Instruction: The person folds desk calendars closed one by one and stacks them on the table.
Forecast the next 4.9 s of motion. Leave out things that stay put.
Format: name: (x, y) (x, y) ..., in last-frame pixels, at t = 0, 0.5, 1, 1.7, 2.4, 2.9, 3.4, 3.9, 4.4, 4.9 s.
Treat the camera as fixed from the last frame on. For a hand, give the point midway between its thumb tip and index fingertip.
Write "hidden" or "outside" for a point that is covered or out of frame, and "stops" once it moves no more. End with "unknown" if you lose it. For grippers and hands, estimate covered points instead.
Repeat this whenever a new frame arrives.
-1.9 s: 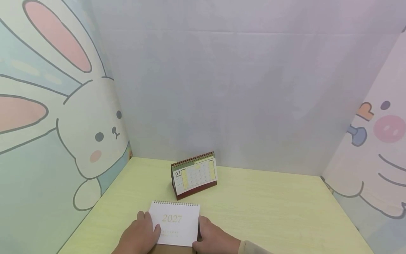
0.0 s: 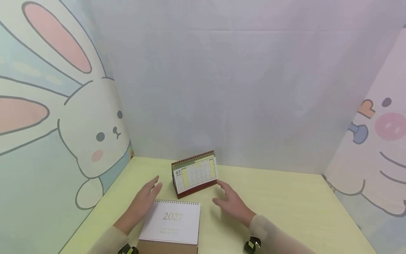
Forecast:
left hand: (157, 181) (164, 176) (167, 174) (170, 171) (172, 173) unknown
right hand: (215, 191) (217, 182) (215, 179) unknown

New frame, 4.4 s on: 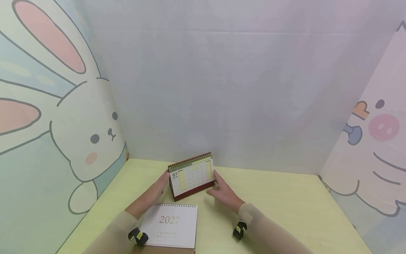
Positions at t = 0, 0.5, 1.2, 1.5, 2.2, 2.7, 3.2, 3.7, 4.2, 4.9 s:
left hand: (167, 172) (167, 172) (166, 170) (166, 169) (167, 167) (169, 165) (169, 164) stops

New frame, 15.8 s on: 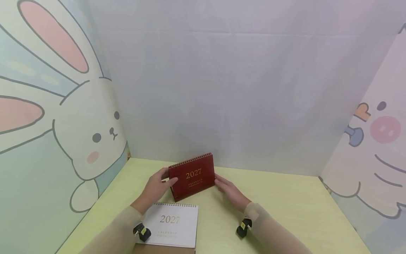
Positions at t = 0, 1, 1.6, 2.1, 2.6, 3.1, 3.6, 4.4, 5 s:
red desk calendar: (193, 177) (193, 177) (193, 174) (193, 171) (194, 170) (194, 169) (194, 168) (197, 172) (201, 174)
left hand: (174, 175) (174, 175) (175, 173) (175, 171) (175, 170) (174, 168) (173, 162) (176, 162) (177, 163)
right hand: (214, 178) (212, 180) (213, 181) (214, 181) (212, 177) (213, 178) (215, 178) (220, 183) (223, 185)

